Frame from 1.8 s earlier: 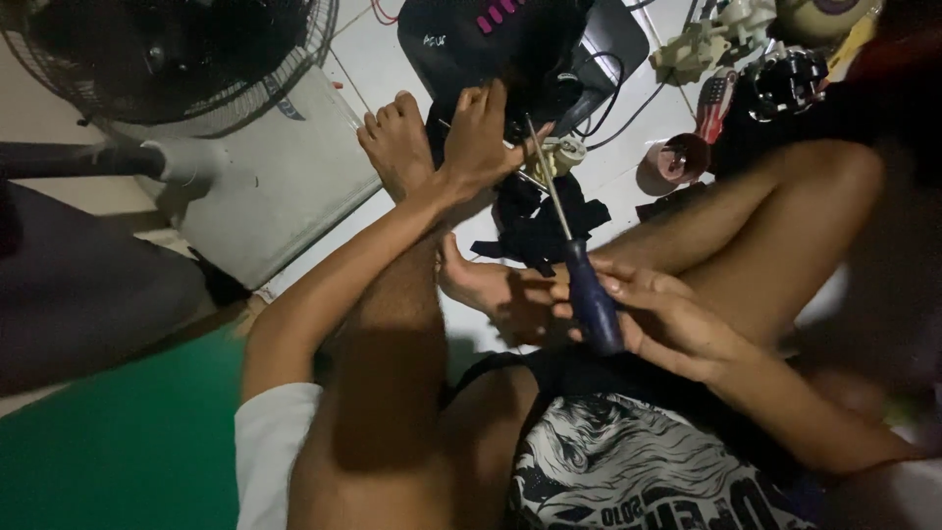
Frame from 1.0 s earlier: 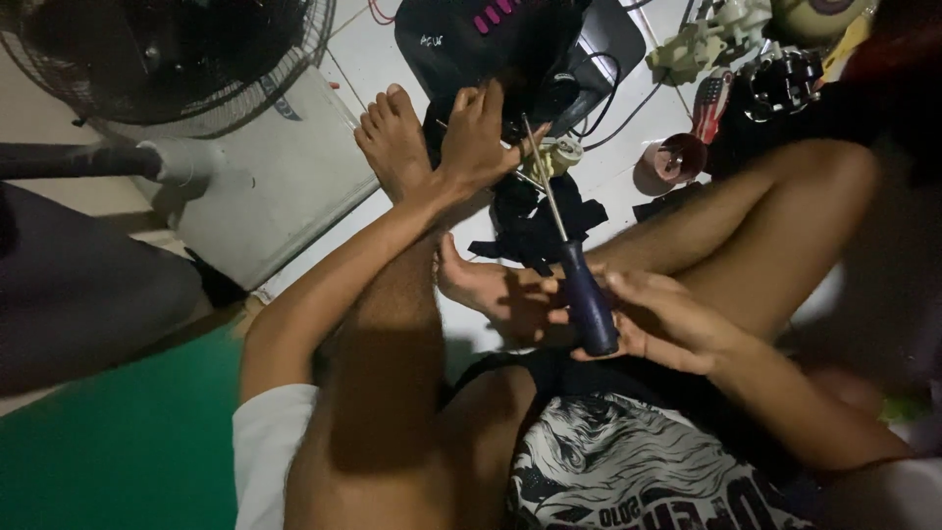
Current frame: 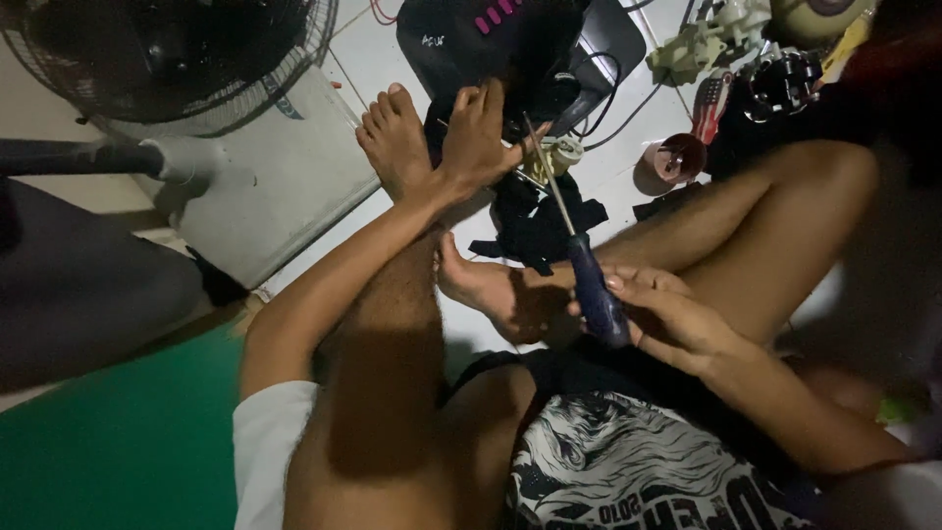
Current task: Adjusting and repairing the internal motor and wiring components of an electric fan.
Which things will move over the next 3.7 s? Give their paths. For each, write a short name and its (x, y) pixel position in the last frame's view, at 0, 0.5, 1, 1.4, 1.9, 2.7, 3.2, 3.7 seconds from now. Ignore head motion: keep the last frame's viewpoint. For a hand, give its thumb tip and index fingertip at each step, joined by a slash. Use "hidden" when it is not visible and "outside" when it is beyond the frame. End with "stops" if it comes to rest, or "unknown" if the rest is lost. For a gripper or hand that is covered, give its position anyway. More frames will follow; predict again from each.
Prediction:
screwdriver with dark blue handle: (580, 250) (597, 239) (591, 244) (595, 241) (580, 242) (617, 212) (606, 216) (593, 213)
right hand: (613, 283)/(583, 280) (625, 278)/(595, 273) (626, 264)/(587, 268) (614, 271)/(580, 269) (606, 296)/(585, 282) (634, 272)/(649, 221) (613, 269)/(629, 220) (594, 260)/(616, 216)

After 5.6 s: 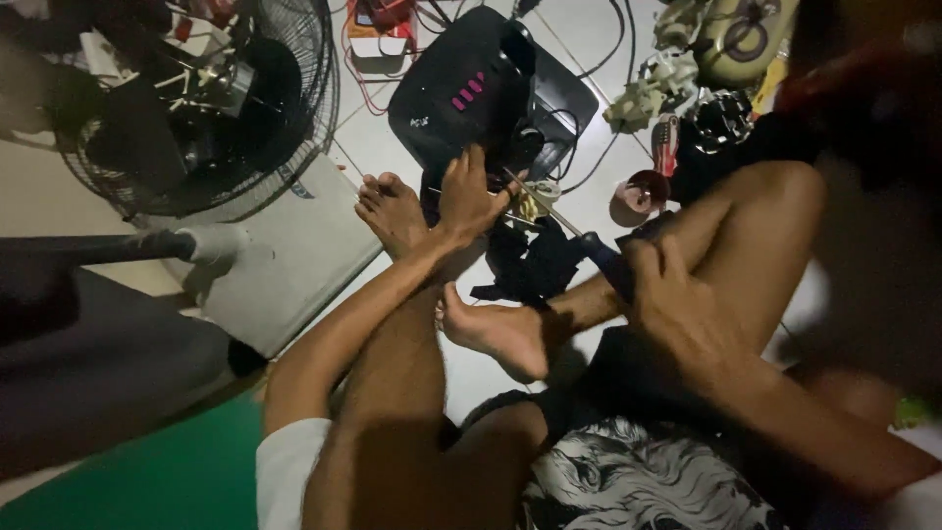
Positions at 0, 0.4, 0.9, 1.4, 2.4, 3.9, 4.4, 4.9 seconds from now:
screwdriver with dark blue handle: (587, 243) (593, 230) (588, 231) (590, 224) (558, 236) (560, 300) (572, 309) (572, 309)
left hand: (523, 185)/(484, 149) (524, 185)/(486, 149) (528, 174)/(485, 157) (527, 181)/(486, 143) (528, 178)/(482, 142) (520, 179)/(481, 139) (498, 216)/(440, 149) (487, 229)/(441, 179)
right hand: (673, 270)/(684, 259) (619, 264)/(632, 211) (629, 252)/(608, 210) (608, 261)/(595, 214) (577, 248)/(555, 218) (575, 312)/(568, 281) (503, 169)/(512, 150) (513, 167)/(521, 152)

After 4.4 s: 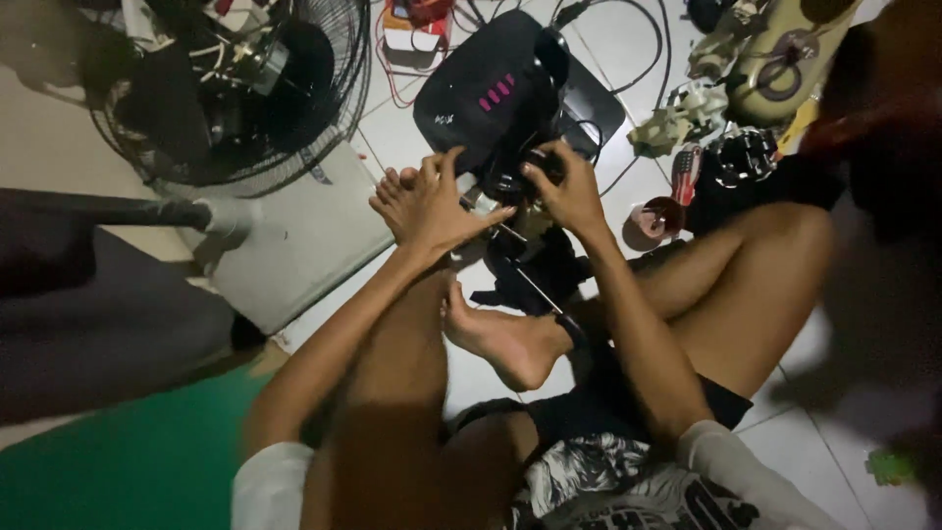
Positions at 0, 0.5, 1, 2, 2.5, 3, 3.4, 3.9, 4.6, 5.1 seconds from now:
metal fan motor assembly with wires and cream gearbox: (474, 196) (482, 200) (461, 160) (457, 132) (515, 126) (623, 131) (650, 66) (630, 32) (588, 42) (542, 70)
left hand: (512, 221)/(460, 146) (498, 231)/(457, 175) (429, 194)/(445, 118) (392, 120)/(415, 94) (523, 88)/(636, 26) (621, 156)/(733, 79) (708, 191)/(657, 46) (651, 174)/(596, 5) (604, 165)/(564, 5) (571, 100)/(542, 38)
right hand: (522, 173)/(532, 154) (531, 172)/(541, 158) (567, 178)/(573, 162) (530, 187)/(605, 104) (613, 146)/(580, 112) (649, 139)/(619, 110) (693, 115)/(655, 89) (721, 74)/(668, 46) (703, 64)/(648, 36) (699, 47)/(640, 26)

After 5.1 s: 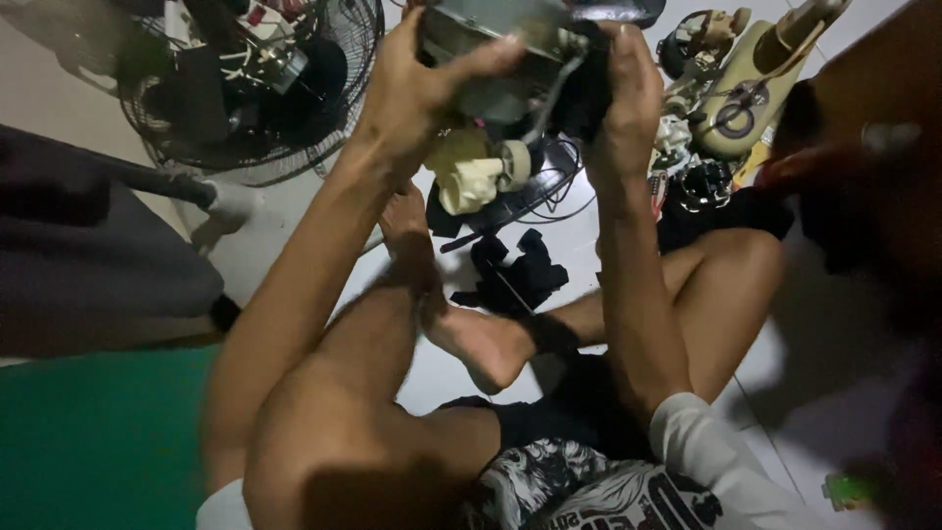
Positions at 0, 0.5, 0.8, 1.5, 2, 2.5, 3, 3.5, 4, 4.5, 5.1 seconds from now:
metal fan motor assembly with wires and cream gearbox: (493, 52) (449, 47) (455, 46) (465, 63) (489, 96) (494, 88) (481, 91) (482, 94) (470, 63) (483, 51) (473, 25)
left hand: (507, 63)/(494, 24) (440, 49)/(448, 32) (441, 36)/(462, 33) (481, 119)/(449, 22) (514, 163)/(481, 25) (533, 145)/(479, 2) (513, 152)/(472, 18) (501, 156)/(482, 24) (462, 139)/outside (456, 119)/outside (423, 103)/outside
right hand: (624, 43)/(581, 29) (614, 65)/(590, 41) (606, 104)/(592, 44) (582, 146)/(584, 45) (655, 33)/(602, 19) (560, 82)/(558, 45) (587, 35)/(592, 29) (602, 28)/(612, 20) (600, 61)/(604, 44) (600, 91)/(589, 58) (642, 22)/(617, 32)

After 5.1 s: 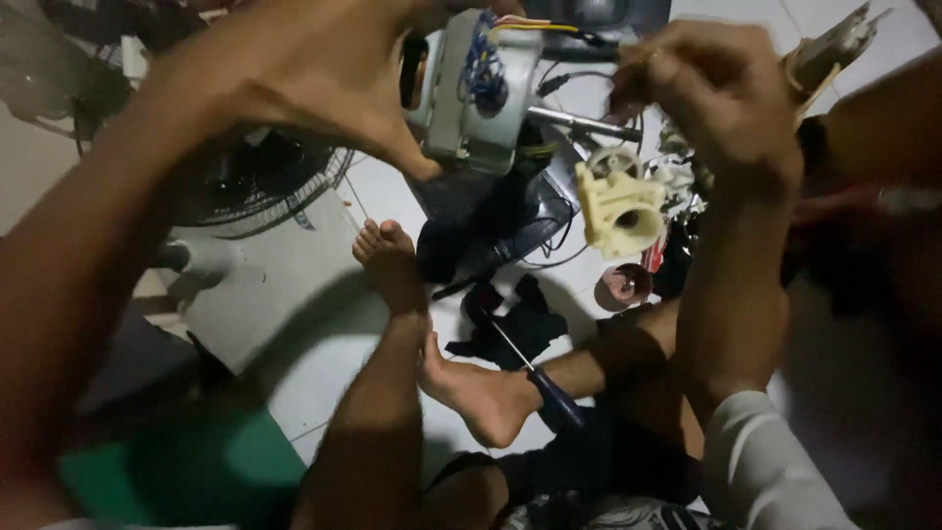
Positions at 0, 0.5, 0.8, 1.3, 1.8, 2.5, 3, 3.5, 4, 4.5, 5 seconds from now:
metal fan motor assembly with wires and cream gearbox: (471, 91) (489, 108) (502, 107) (509, 139) (492, 155) (502, 164) (497, 172) (503, 167) (503, 183) (484, 173) (522, 187)
left hand: (418, 178)/(498, 12) (495, 200)/(507, 31) (529, 206)/(499, 47) (526, 206)/(477, 119) (479, 208)/(462, 115) (504, 233)/(482, 117) (498, 246)/(500, 109) (488, 249)/(539, 112) (501, 262)/(527, 119) (503, 245)/(496, 117) (551, 246)/(511, 126)
right hand: (658, 87)/(629, 94) (577, 82)/(576, 62) (563, 71)/(562, 64) (557, 243)/(553, 114) (553, 221)/(567, 163) (602, 180)/(596, 160) (674, 137)/(641, 105) (677, 181)/(671, 152) (663, 167)/(661, 136) (631, 136)/(645, 134) (541, 281)/(549, 264)

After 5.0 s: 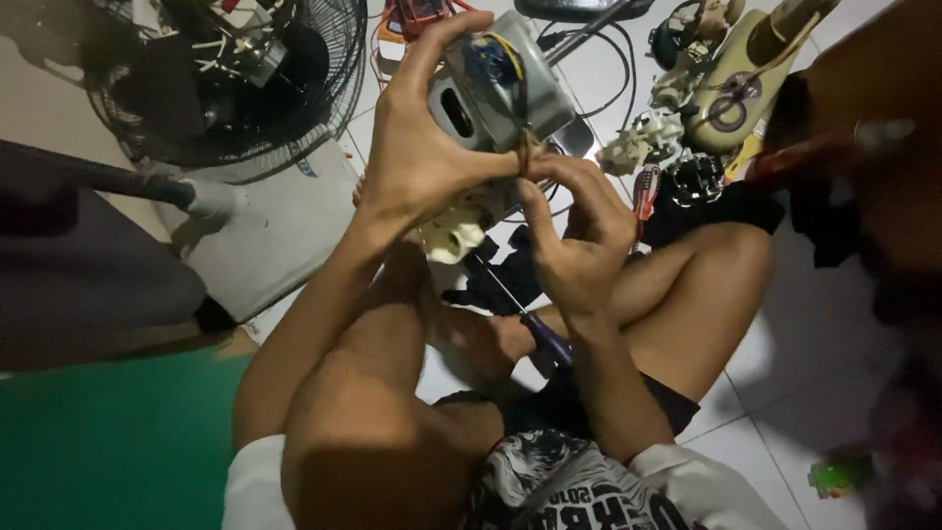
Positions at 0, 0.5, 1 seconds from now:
metal fan motor assembly with wires and cream gearbox: (500, 91) (464, 70) (480, 64)
left hand: (531, 158)/(488, 22) (485, 144)/(441, 16) (499, 143)/(456, 1)
right hand: (520, 190)/(527, 169) (495, 158)/(518, 113) unknown

